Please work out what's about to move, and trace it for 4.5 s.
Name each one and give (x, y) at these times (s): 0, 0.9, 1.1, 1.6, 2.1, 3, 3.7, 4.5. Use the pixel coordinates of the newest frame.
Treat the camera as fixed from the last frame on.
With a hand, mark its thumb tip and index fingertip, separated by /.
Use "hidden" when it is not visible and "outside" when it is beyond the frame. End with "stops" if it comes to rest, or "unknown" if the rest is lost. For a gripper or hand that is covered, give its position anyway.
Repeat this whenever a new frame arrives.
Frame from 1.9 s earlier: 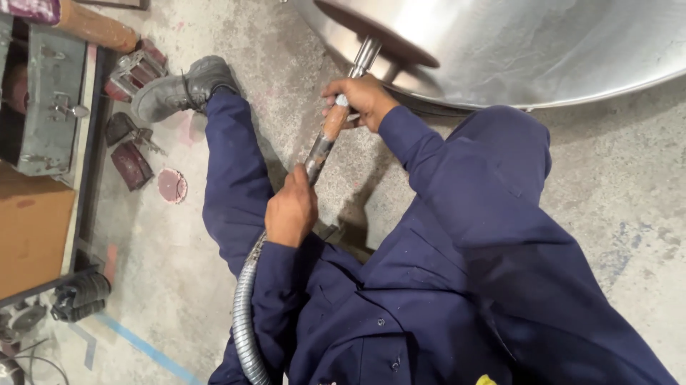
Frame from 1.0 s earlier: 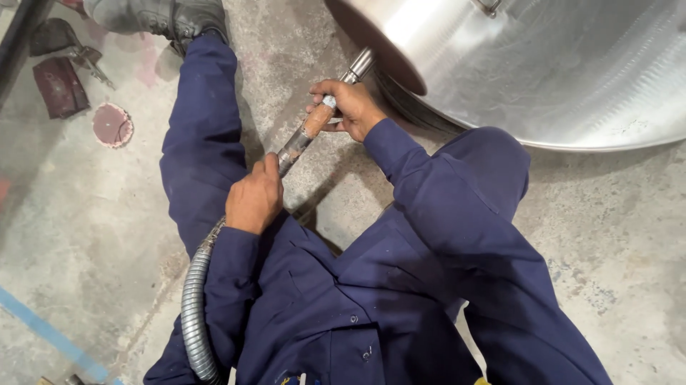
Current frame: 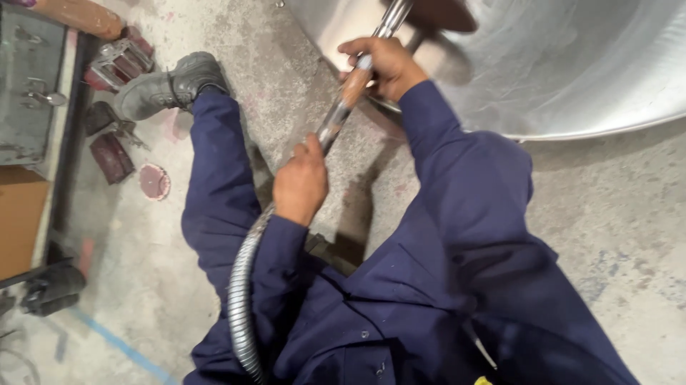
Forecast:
flexible-shaft disc grinder: (354, 88) (318, 156) (316, 157) (330, 135) (359, 77) (306, 161) (318, 153) (362, 93)
left hand: (315, 160)/(310, 140) (287, 214)/(283, 200) (286, 218)/(281, 203) (298, 200)/(290, 178) (322, 150)/(315, 133) (275, 220)/(271, 203) (290, 212)/(283, 191) (329, 156)/(321, 140)
right hand: (344, 48)/(342, 51) (311, 126)/(314, 132) (310, 130)/(312, 135) (322, 103)/(323, 110) (348, 37)/(345, 41) (303, 130)/(301, 137) (314, 120)/(313, 125) (355, 54)/(355, 58)

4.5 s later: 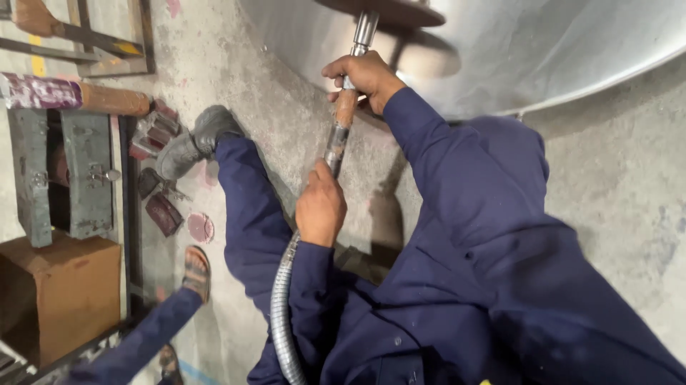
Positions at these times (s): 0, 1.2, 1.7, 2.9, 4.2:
flexible-shaft disc grinder: (345, 107) (318, 158) (344, 96) (334, 158) (341, 151)
left hand: (330, 177)/(319, 163) (300, 224)/(291, 208) (329, 173)/(317, 158) (319, 223)/(308, 206) (320, 220)/(312, 204)
right hand: (327, 71)/(329, 75) (304, 126)/(310, 134) (325, 61)/(324, 65) (321, 126)/(319, 129) (326, 125)/(333, 129)

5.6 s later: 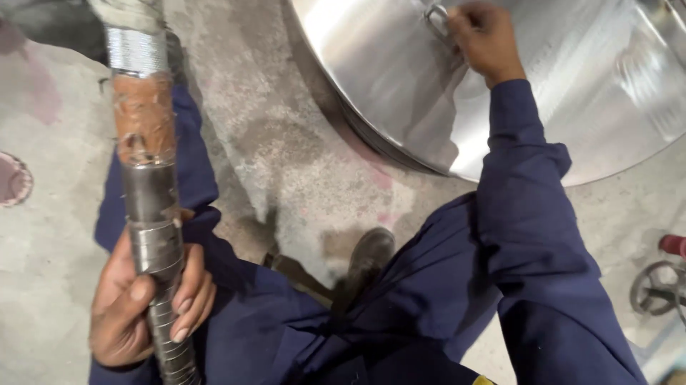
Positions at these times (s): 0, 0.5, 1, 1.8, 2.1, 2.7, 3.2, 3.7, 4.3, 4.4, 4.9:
flexible-shaft disc grinder: (144, 118) (127, 129) (123, 124) outside (272, 82) (261, 114) (287, 96) (320, 70) (293, 92) (295, 87) (304, 78)
large stainless steel lid with handle: (536, 59) (520, 52) (511, 48) (496, 42) stops
left hand: (138, 276)/(186, 210) (129, 270)/(171, 208) (125, 255)/(160, 201) (388, 222)/(385, 198) (227, 168)/(190, 151) (230, 178)/(199, 177) (246, 158)/(218, 141) (276, 143)/(253, 121) (249, 163)/(223, 144) (251, 158)/(226, 138) (261, 145)/(235, 129)
right hand: (455, 10)/(458, 11) outside unknown

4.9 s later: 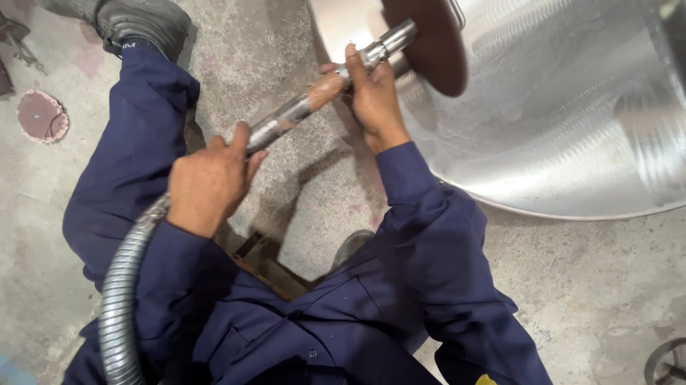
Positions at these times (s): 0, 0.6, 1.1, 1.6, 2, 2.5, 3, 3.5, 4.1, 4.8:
flexible-shaft disc grinder: (326, 90) (287, 117) (347, 92) (311, 104) (350, 92) (284, 132) (290, 137) (369, 73) (287, 136) (293, 150)
left hand: (266, 153)/(242, 132) (238, 178)/(209, 162) (288, 155)/(264, 139) (255, 168)/(225, 156) (289, 164)/(264, 146) (239, 195)/(208, 190) (245, 200)/(215, 195) (307, 156)/(280, 137) (248, 210)/(219, 201) (255, 222)/(228, 217)
right hand: (351, 47)/(344, 65) (309, 81)/(311, 92) (373, 49)/(372, 58) (326, 67)/(335, 68) (368, 50)/(367, 56) (299, 98)/(310, 99) (304, 106)/(317, 107) (394, 31)/(385, 38) (300, 98)/(307, 100) (306, 112)/(313, 118)

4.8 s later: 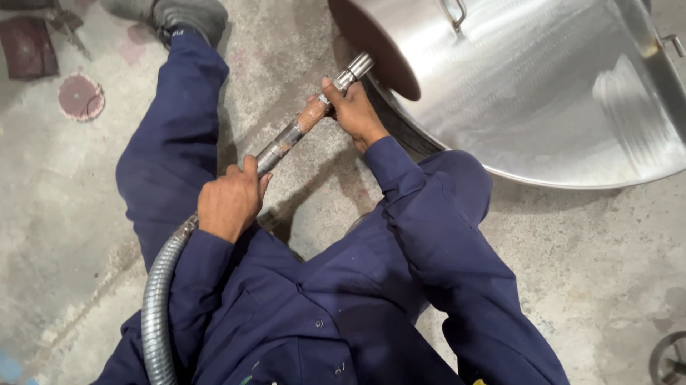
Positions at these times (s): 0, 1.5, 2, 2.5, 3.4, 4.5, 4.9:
flexible-shaft disc grinder: (311, 113) (318, 114) (329, 120) (325, 113) (334, 127) (328, 117) (331, 91)
left hand: (273, 176)/(248, 170) (277, 177)/(254, 170) (284, 176)/(261, 173) (286, 173)/(261, 171) (291, 183)/(269, 179) (284, 175)/(261, 169) (283, 153)/(258, 146)
right hand: (325, 79)/(329, 89) (329, 86)/(334, 96) (339, 90)/(336, 105) (340, 82)/(344, 91) (348, 95)/(351, 104) (342, 87)/(346, 93) (347, 61)/(351, 70)

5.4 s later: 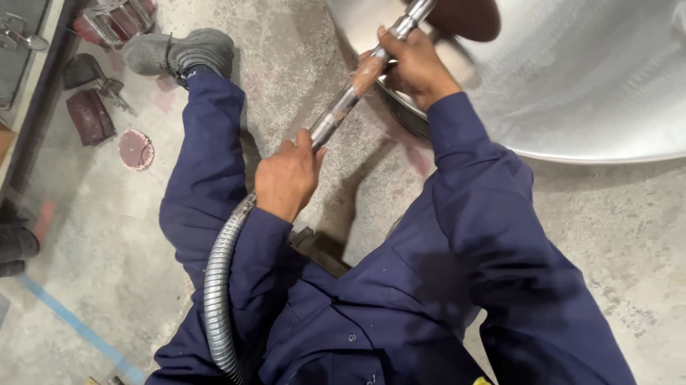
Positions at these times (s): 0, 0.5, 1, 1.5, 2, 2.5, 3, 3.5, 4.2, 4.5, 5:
flexible-shaft disc grinder: (367, 74) (324, 126) (326, 132) (328, 132) (329, 128) (326, 120) (324, 124) (366, 63) (296, 120) (296, 128) (370, 88)
left hand: (325, 150)/(303, 146) (293, 190)/(269, 185) (291, 194)/(269, 187) (292, 192)/(270, 188) (293, 189)/(271, 186) (293, 184)/(271, 182) (288, 188)/(265, 183) (322, 156)/(298, 129) (251, 192)/(233, 185) (251, 198)/(233, 193) (323, 177)/(302, 152)
right hand: (383, 31)/(385, 43) (334, 91)/(348, 92) (335, 99)/(349, 103) (337, 101)/(350, 106) (338, 97)/(345, 107) (333, 88)/(345, 92) (335, 93)/(346, 94) (379, 20)/(380, 28) (302, 90)/(312, 92) (303, 99)/(314, 97) (382, 40)/(391, 38)

